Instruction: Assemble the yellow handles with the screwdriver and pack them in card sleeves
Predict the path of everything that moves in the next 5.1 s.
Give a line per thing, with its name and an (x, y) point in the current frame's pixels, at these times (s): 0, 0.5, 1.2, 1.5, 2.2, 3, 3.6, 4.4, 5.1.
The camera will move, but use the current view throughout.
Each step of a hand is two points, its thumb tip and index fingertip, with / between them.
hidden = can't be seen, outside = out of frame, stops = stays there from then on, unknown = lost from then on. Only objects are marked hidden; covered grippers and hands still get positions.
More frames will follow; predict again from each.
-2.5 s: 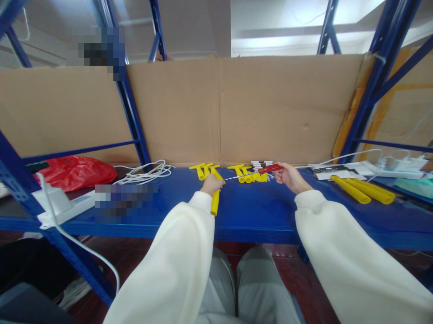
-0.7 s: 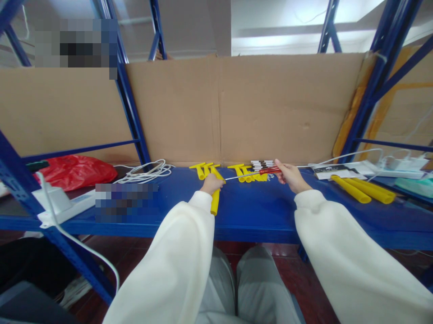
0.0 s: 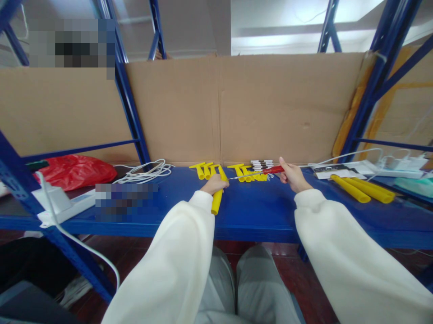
red-handled screwdriver: (266, 172) (264, 170) (263, 172) (263, 172) (262, 172) (260, 172) (261, 173) (270, 178) (270, 183)
right hand: (276, 155)/(282, 168) (276, 157)/(277, 166) (275, 157)/(281, 173) (274, 160)/(280, 174) (273, 160)/(274, 168) (268, 163)/(274, 175) (270, 164)/(275, 174) (281, 172)/(284, 175) (282, 176)/(287, 180)

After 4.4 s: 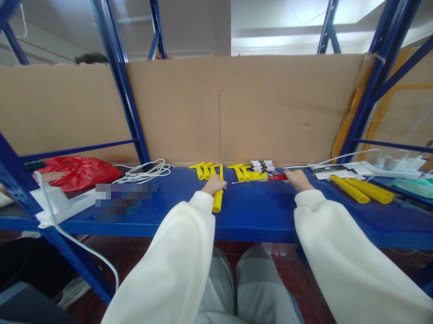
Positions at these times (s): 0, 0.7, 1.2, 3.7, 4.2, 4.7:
left hand: (224, 186)/(226, 185) (225, 184)/(227, 182) (228, 182)/(223, 172) stops

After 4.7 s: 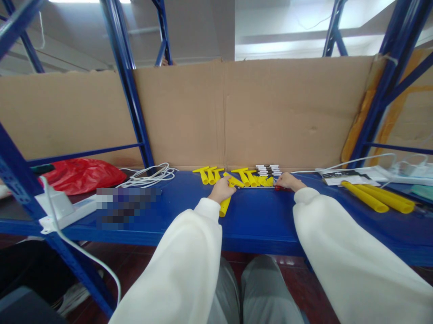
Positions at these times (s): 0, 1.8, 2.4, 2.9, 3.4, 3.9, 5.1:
left hand: (233, 189)/(231, 177) (240, 190)/(240, 178) (243, 192)/(244, 179) (243, 192)/(244, 180) (242, 192)/(243, 180) (242, 191)/(242, 178) (243, 182)/(243, 168)

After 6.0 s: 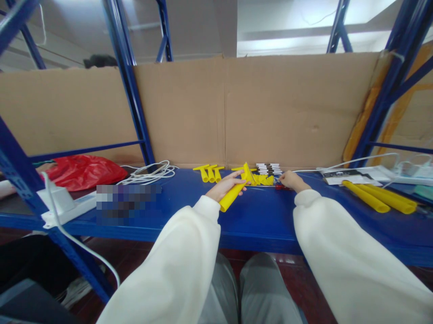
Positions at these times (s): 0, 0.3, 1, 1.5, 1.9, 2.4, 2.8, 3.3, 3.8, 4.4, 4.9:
yellow T-shaped handle: (234, 193) (234, 193) (234, 194) (235, 194) (234, 195) (234, 194) (234, 195) (235, 194) (235, 193) (227, 187) (226, 189)
left hand: (245, 181)/(244, 170) (247, 184)/(247, 172) (246, 186)/(245, 175) (247, 186)/(247, 175) (247, 186)/(248, 175) (250, 186)/(251, 173) (250, 188)/(251, 174) (250, 183)/(252, 170) (249, 183)/(251, 170) (237, 175)/(230, 166) (236, 177)/(230, 169)

